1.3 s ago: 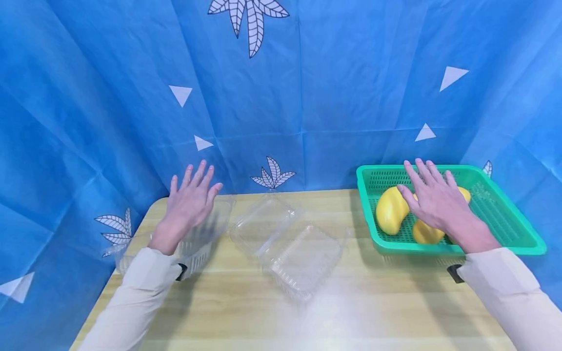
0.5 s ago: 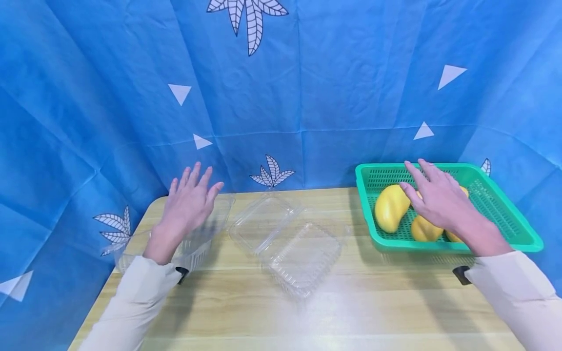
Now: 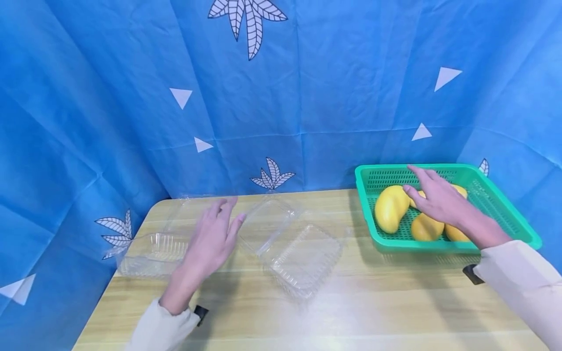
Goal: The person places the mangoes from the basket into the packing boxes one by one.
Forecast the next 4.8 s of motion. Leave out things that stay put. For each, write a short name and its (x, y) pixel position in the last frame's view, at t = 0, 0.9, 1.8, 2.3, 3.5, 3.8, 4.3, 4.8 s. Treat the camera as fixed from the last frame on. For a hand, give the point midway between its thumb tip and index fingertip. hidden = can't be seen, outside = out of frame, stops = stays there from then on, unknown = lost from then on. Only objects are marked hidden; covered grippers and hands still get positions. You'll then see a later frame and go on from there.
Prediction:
clear plastic clamshell box: (288, 248) (288, 248) (296, 248) (301, 246) (296, 238) (295, 238) stops
large yellow mango: (391, 209) (391, 209) (391, 209) (387, 208) (391, 187) (400, 187) (394, 184) (389, 181)
left hand: (235, 205) (265, 273) (266, 267) (262, 259) (255, 239) (254, 239) stops
right hand: (403, 176) (394, 187) (386, 199) (384, 199) (390, 168) (397, 166) (389, 165) (391, 166)

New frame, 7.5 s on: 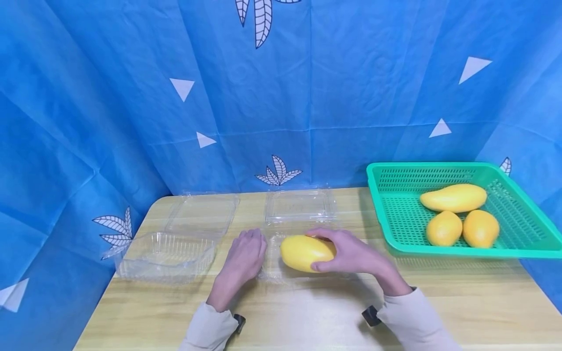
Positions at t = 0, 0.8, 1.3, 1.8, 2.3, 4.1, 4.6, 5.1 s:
large yellow mango: (308, 253) (294, 262) stops
right hand: (305, 252) (291, 260) (292, 255) (292, 255) (316, 237) (431, 214) (429, 221) (429, 226)

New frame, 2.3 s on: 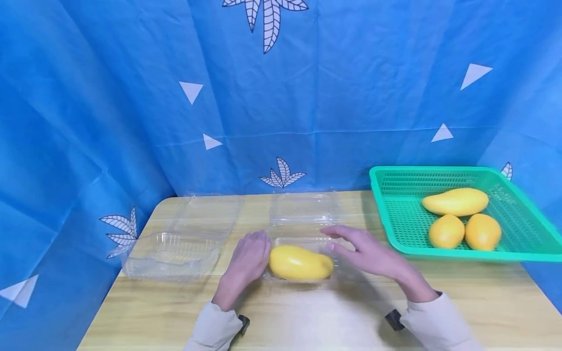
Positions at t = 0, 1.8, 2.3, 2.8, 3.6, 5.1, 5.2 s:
small orange-yellow mango: (446, 232) (446, 232) (445, 234) (449, 234) (454, 214) (398, 202) (397, 204)
right hand: (321, 238) (434, 217) (431, 224) (432, 228) (421, 206) (391, 184) (388, 186)

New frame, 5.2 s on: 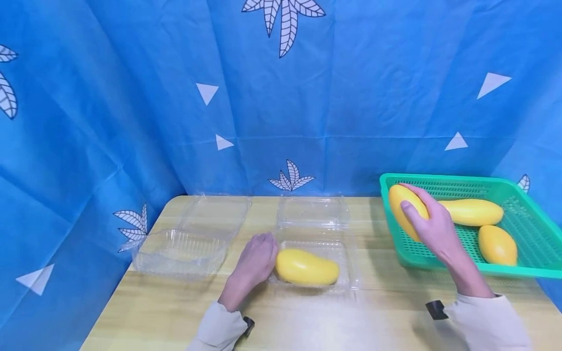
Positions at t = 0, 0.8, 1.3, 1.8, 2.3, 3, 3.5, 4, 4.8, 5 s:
small orange-yellow mango: (409, 212) (379, 211) (362, 215) (343, 228) (333, 235) (325, 241) (325, 244) (324, 243) (326, 238) (326, 238)
right hand: (399, 193) (373, 193) (356, 201) (336, 214) (323, 230) (320, 243) (321, 246) (322, 242) (336, 223) (347, 213)

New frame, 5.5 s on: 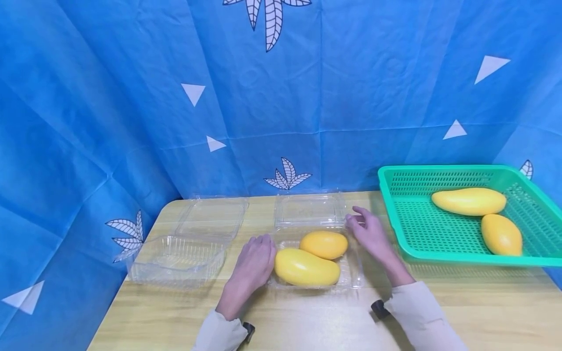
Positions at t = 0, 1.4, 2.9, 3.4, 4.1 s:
left hand: (268, 250) (268, 250) (268, 234) (263, 248) (265, 269)

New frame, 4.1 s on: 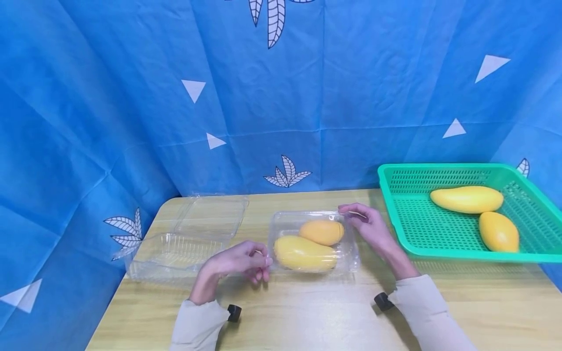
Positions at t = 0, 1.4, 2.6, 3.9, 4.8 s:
clear plastic clamshell box: (313, 245) (314, 234) (312, 227) stops
left hand: (266, 267) (268, 247) (272, 250) (273, 248) (270, 246)
right hand: (341, 216) (279, 271) (274, 255) (274, 249) (279, 251)

